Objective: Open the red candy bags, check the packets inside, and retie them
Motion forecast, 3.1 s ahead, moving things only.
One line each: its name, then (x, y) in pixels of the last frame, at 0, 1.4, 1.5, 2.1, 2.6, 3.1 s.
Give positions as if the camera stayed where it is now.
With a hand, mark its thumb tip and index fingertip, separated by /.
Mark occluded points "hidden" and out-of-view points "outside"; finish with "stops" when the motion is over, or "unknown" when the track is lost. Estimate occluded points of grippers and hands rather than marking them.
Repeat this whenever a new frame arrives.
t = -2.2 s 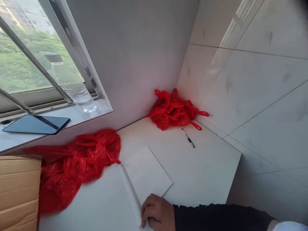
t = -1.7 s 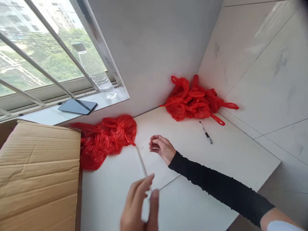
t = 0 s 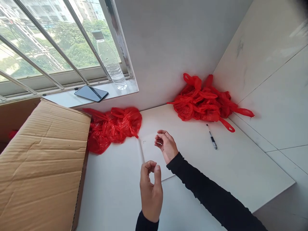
left hand: (159, 168)/(159, 169) (158, 166)/(157, 169) (178, 178)/(178, 186) (174, 173)/(177, 167) (154, 164)/(152, 162) (121, 134)/(120, 135)
right hand: (159, 136)/(159, 133) (153, 139)/(149, 135) (153, 135)/(151, 130) (157, 130)/(157, 126) (159, 132)/(156, 132) (163, 158)/(162, 157)

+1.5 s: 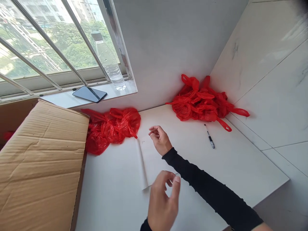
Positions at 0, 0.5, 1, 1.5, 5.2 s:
left hand: (178, 176)/(178, 185) (173, 172)/(176, 166) (154, 164)/(152, 161) (120, 135)/(119, 135) (61, 159)/(62, 158)
right hand: (152, 135)/(150, 130) (156, 130)/(156, 127) (158, 132)/(156, 132) (162, 158)/(161, 157) unknown

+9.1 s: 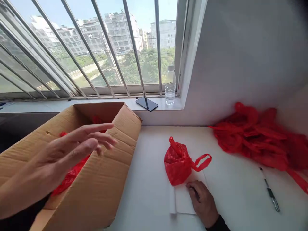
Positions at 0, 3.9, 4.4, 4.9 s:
red plastic candy bag: hidden (234, 133) (230, 134) (225, 136)
right hand: (192, 190)/(187, 190) (203, 180)/(197, 174) (226, 138)/(229, 132) (231, 136)/(229, 133)

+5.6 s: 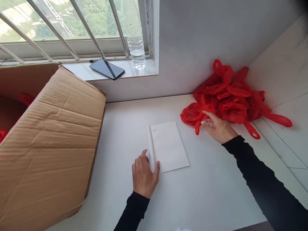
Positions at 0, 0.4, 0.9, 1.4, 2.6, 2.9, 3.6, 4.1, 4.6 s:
red plastic candy bag: (193, 116) (195, 115) (195, 114) (196, 130) (185, 161) (182, 165) (181, 173) (175, 166) (175, 183)
white notepad: (168, 148) (165, 146) (167, 141) stops
left hand: (155, 162)/(147, 151) (150, 158)/(143, 144) (146, 152)/(143, 165) (140, 157)/(136, 173) (172, 168)/(176, 166) (168, 173)/(169, 179) (163, 173)/(165, 164) (154, 174)/(158, 168) (153, 193)/(151, 180)
right hand: (203, 123)/(202, 112) (212, 119)/(207, 112) (206, 121)/(202, 118) (204, 128)/(202, 129) (195, 162)/(193, 164) (206, 161)/(202, 159) (187, 169)/(184, 153) (197, 150)/(193, 149) (204, 170)/(204, 152)

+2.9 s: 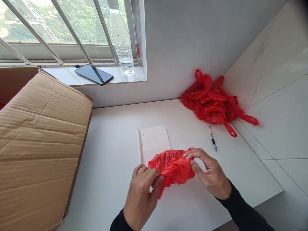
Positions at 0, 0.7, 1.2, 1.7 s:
red plastic candy bag: (171, 168) (171, 177) (164, 170) (164, 187)
left hand: (157, 177)/(158, 184) (154, 179)/(156, 169) (143, 180)/(148, 173) (142, 200)/(140, 186)
right hand: (192, 162)/(189, 160) (177, 172)/(173, 156) (184, 152)/(180, 152) (190, 170)/(189, 153)

